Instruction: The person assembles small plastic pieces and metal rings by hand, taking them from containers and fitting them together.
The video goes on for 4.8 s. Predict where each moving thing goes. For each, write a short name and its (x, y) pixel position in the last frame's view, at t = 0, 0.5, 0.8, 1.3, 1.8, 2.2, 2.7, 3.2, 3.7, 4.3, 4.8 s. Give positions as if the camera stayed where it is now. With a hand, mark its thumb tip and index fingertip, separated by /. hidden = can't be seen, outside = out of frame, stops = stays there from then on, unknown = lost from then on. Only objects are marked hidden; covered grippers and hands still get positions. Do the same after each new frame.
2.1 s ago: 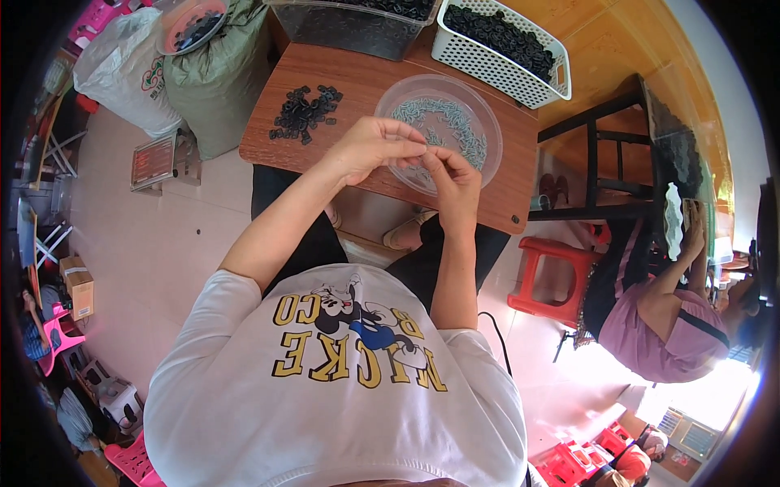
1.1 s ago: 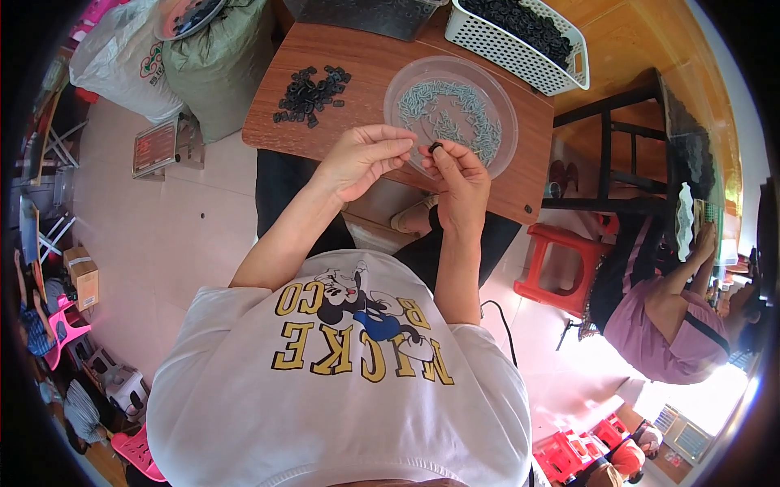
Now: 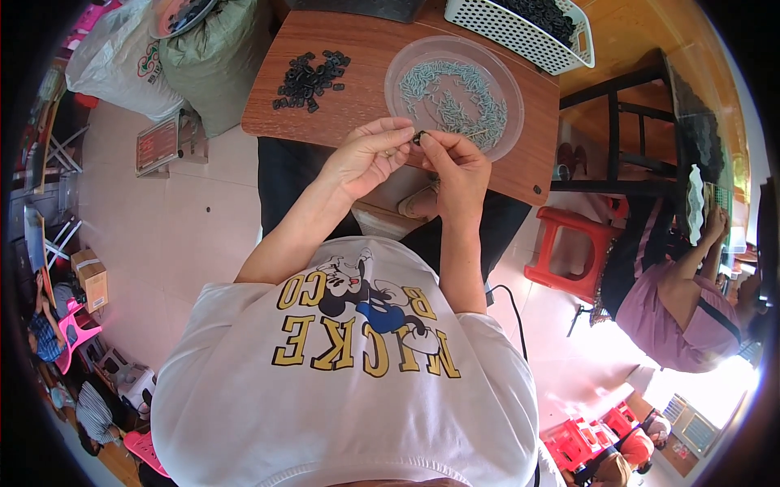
small black plastic piece: (419, 138) (415, 142) (417, 148) (418, 141) (411, 144) (416, 148) (416, 134) (400, 136) (402, 149) (388, 178) (377, 177)
oval black plastic cap: hidden hidden hidden hidden hidden hidden (351, 70) (397, 116) (404, 137) (387, 173) (377, 173)
left hand: (402, 130)/(406, 123) (398, 136)/(402, 129) (400, 141)/(404, 130) (403, 138)/(408, 129) (390, 128)/(394, 118) (320, 65)/(317, 59) (340, 70)/(346, 65) (382, 119)/(388, 109) (390, 142)/(395, 129) (380, 190)/(382, 165) (371, 186)/(371, 166)
right hand: (426, 140)/(426, 134) (424, 144)/(423, 138) (423, 151)/(423, 146) (421, 146)/(420, 142) (419, 147)/(418, 144) (424, 150)/(423, 145) (423, 137)/(421, 130) (410, 136)/(409, 130) (410, 149)/(411, 140) (394, 188)/(391, 159) (382, 184)/(381, 160)

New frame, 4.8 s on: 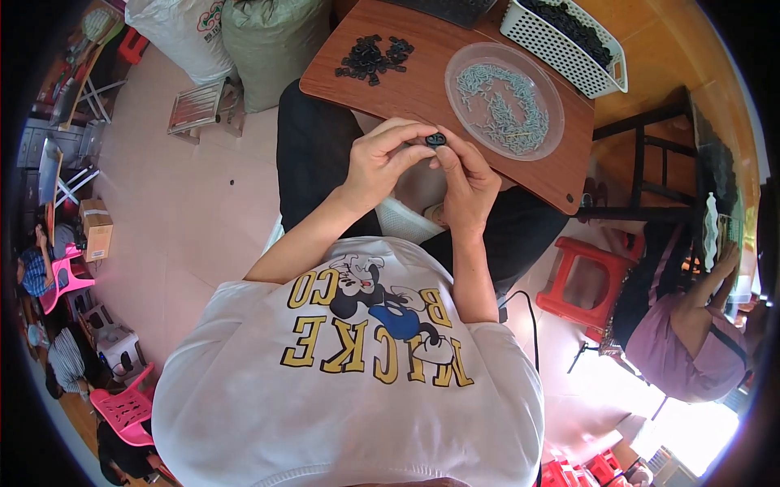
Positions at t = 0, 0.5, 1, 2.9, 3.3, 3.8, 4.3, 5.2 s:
small black plastic piece: (435, 142) (466, 122) hidden hidden hidden hidden hidden hidden
oval black plastic cap: (435, 139) (468, 118) hidden hidden hidden hidden hidden hidden
left hand: (427, 150)/(431, 130) (450, 136)/(454, 103) (333, 118)/(339, 108) (368, 164)/(374, 156) (374, 160)/(376, 160) (373, 162)/(373, 160) (374, 155)/(376, 155) (502, 87)/(503, 85)
right hand: (438, 150)/(441, 129) (481, 130)/(485, 111) (578, 19)/(603, 10) (449, 106)/(450, 90) (506, 103)/(507, 98) (423, 72)/(421, 68) (430, 65)/(428, 61) (504, 206)/(507, 196)

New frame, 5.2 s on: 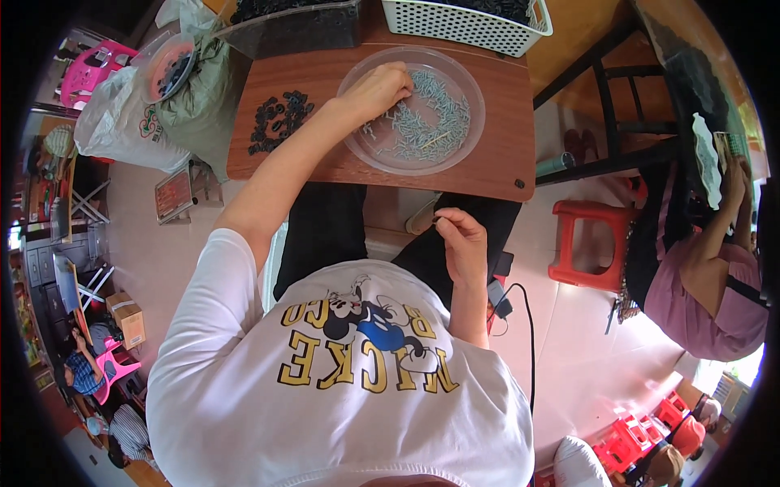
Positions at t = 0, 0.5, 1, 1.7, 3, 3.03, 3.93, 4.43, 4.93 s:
small black plastic piece: (436, 219) (441, 194) (391, 158) (358, 161) (354, 178) (353, 177) (357, 179) (341, 164) (337, 165)
small metal wire ring: hidden hidden (361, 157) (350, 163) (351, 177) (350, 176) (352, 177) (338, 158) hidden
left hand: (407, 93)/(409, 89) (411, 85)/(412, 81) (345, 155)/(350, 148) (336, 162)/(337, 154) (342, 183)/(346, 166) (341, 184)/(344, 166) (319, 150)/(318, 137) (313, 154)/(315, 144) (312, 160)/(319, 150)
right hand: (440, 222)/(439, 211) (447, 199)/(441, 188) (402, 162)/(396, 154) (364, 166)/(364, 157) (359, 183)/(360, 181) (357, 183)/(358, 181) (361, 184)/(361, 170) (346, 166)/(342, 157) (342, 164)/(342, 156)

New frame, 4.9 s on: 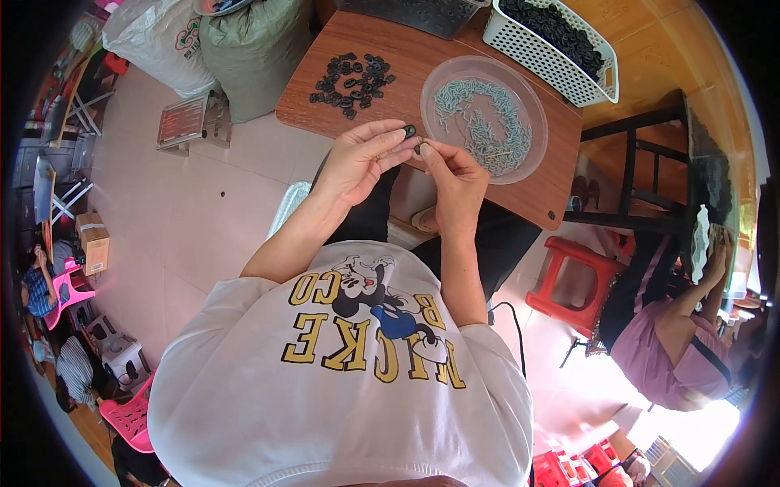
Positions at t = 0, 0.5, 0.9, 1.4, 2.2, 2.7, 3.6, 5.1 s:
small black plastic piece: (419, 147) (418, 153) (414, 155) (417, 155) (416, 164) (422, 168) (410, 171) (411, 164)
oval black plastic cap: (409, 130) (415, 136) (415, 144) (416, 150) (415, 160) (421, 165) (399, 142) (408, 160)
left hand: (394, 133)/(400, 125) (400, 139)/(405, 131) (405, 151)/(408, 137) (404, 166)/(409, 145) (402, 173)/(410, 152) (410, 178)/(416, 153) (380, 143)/(389, 136) (399, 175)/(404, 153)
right hand: (427, 149)/(426, 140) (424, 153)/(423, 148) (422, 155)/(427, 136) (419, 164)/(423, 140) (415, 173)/(423, 149) (424, 174)/(432, 157) (412, 176)/(424, 148) (411, 173)/(417, 148)

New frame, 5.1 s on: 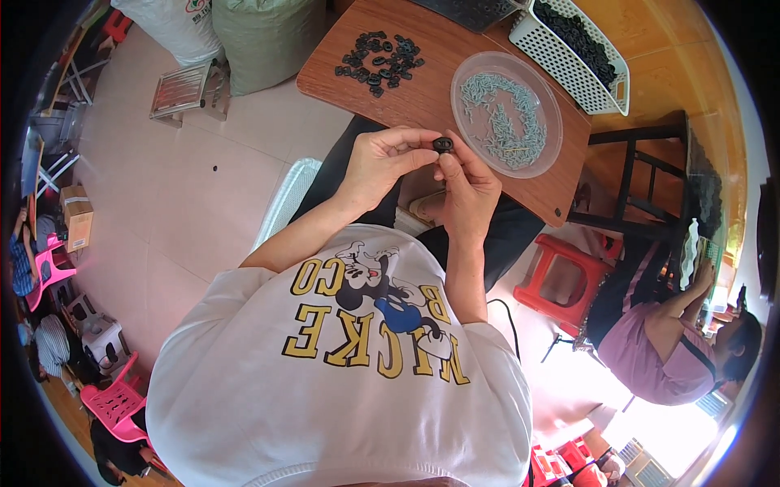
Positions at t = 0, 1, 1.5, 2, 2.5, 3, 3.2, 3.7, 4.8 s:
small black plastic piece: (444, 149) (458, 149) (660, 56) hidden hidden hidden hidden hidden hidden
oval black plastic cap: (442, 144) (458, 145) (660, 54) hidden hidden hidden hidden hidden hidden
small black plastic piece: hidden hidden hidden hidden hidden (453, 175) (463, 194) (476, 201) (509, 179)
left hand: (431, 158)/(437, 137) (440, 155)/(450, 132) (386, 160)/(392, 136) (379, 175)/(382, 164) (374, 172)/(379, 166) (448, 99)/(453, 91) (481, 90)/(481, 87) (482, 91)/(478, 86) (500, 85)/(502, 83)
right hand: (442, 157)/(449, 133) (460, 156)/(468, 139) (654, 65)/(667, 65) (411, 76)/(415, 72) (407, 84)/(413, 77) (455, 178)/(453, 168) (461, 198)/(464, 182) (473, 207)/(477, 193) (509, 183)/(512, 172)

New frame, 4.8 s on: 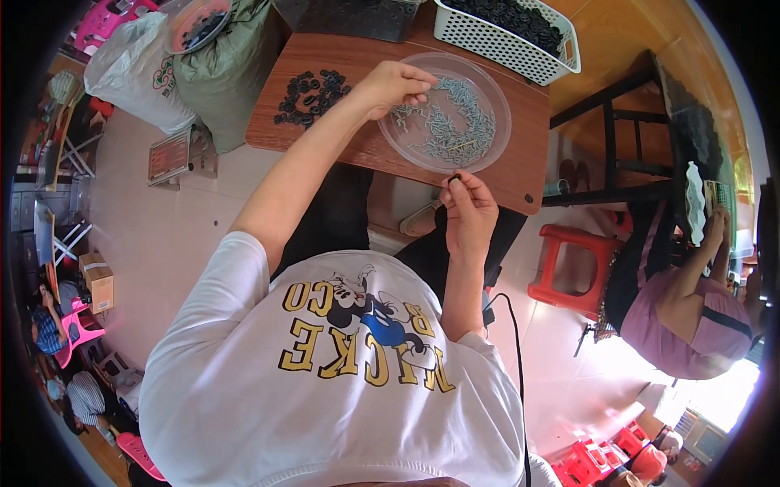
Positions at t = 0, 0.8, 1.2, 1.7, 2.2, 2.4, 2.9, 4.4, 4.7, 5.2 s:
small black plastic piece: (455, 179) (436, 138) (421, 138) (417, 146) (407, 148) (403, 157) (391, 155) (361, 140) stops
small metal wire ring: (438, 84) (423, 104) (418, 129) (415, 142) (404, 146) (399, 156) (386, 151) hidden hidden hidden
left hand: (428, 87)/(434, 84) (407, 102)/(416, 103) (403, 126)/(410, 120) (405, 139)/(409, 129) (394, 140)/(398, 126) (389, 150)/(396, 135) (322, 106)/(325, 88) (349, 112)/(362, 105) (350, 114)/(364, 107) (346, 124)/(355, 117)
right hand: (455, 183)/(457, 171) (436, 146)/(440, 131) (423, 146)/(427, 132) (417, 153)/(421, 143) (409, 154)/(411, 146) (401, 161)/(404, 156) (394, 158)/(396, 153) (366, 142)/(369, 115) (371, 142)/(372, 121) (372, 138)/(373, 132)

